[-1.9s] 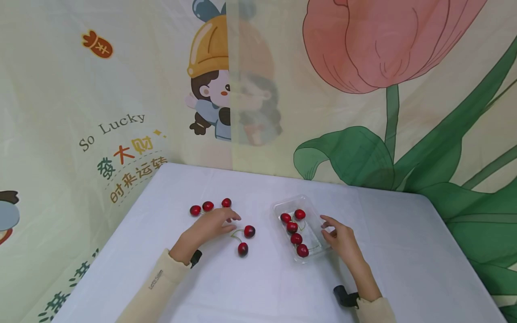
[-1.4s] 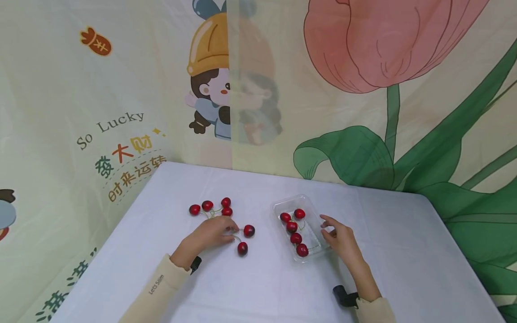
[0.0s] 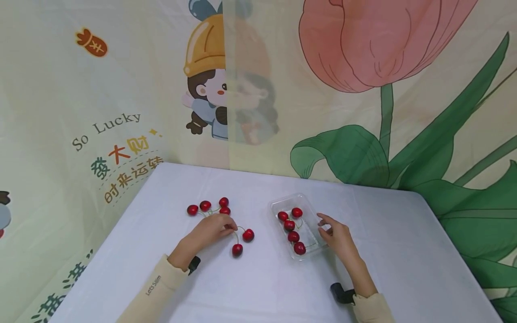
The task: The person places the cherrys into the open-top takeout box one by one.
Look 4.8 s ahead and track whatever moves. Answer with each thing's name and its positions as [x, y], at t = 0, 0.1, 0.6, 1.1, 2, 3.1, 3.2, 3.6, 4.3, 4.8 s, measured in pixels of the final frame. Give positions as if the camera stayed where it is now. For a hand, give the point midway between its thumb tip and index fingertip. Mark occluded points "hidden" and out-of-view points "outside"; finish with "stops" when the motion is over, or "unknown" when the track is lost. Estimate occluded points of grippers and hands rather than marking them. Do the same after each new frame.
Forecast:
pair of red cherries: [242, 242] [243, 242] [245, 229] [248, 223] [274, 213] [298, 220] [298, 220] [299, 222] [303, 224] [305, 226]
left hand: [232, 233] [233, 234] [239, 229] [246, 218] [273, 210] [300, 219] [301, 219] [302, 221] [304, 224] [304, 227]

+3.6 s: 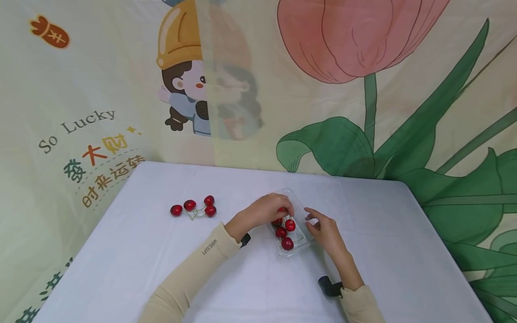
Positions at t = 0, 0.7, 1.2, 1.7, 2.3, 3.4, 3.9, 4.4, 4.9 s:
left hand: [289, 217] [291, 220] [291, 223] [273, 211] [240, 206] [189, 214] stops

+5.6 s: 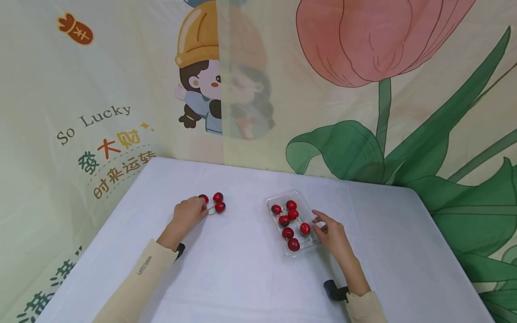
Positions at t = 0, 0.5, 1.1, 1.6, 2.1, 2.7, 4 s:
pair of red cherries: [219, 203] [219, 203] [219, 203] [220, 203] [220, 205] [219, 209] [241, 211]
left hand: [202, 213] [200, 211] [198, 212] [203, 208] [206, 207] [207, 204] [236, 201]

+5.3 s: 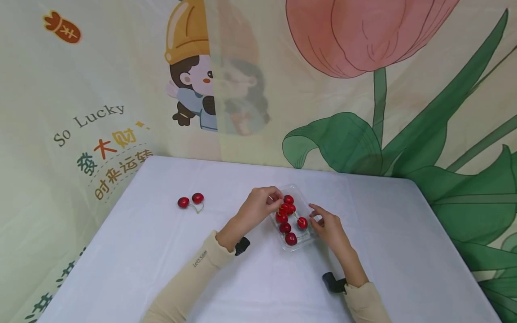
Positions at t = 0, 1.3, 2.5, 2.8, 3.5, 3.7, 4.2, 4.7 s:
pair of red cherries: [283, 214] [295, 224] stops
left hand: [281, 202] [288, 221] [247, 207] [225, 204] [189, 201] [188, 200] [194, 203] [194, 204]

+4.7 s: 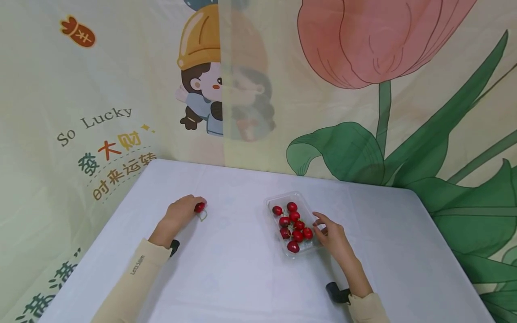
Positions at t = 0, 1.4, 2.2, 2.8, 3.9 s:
pair of red cherries: [198, 208] [223, 205] [267, 205] [291, 214] [290, 216]
left hand: [198, 207] [224, 207] [269, 208] [290, 215] [291, 220]

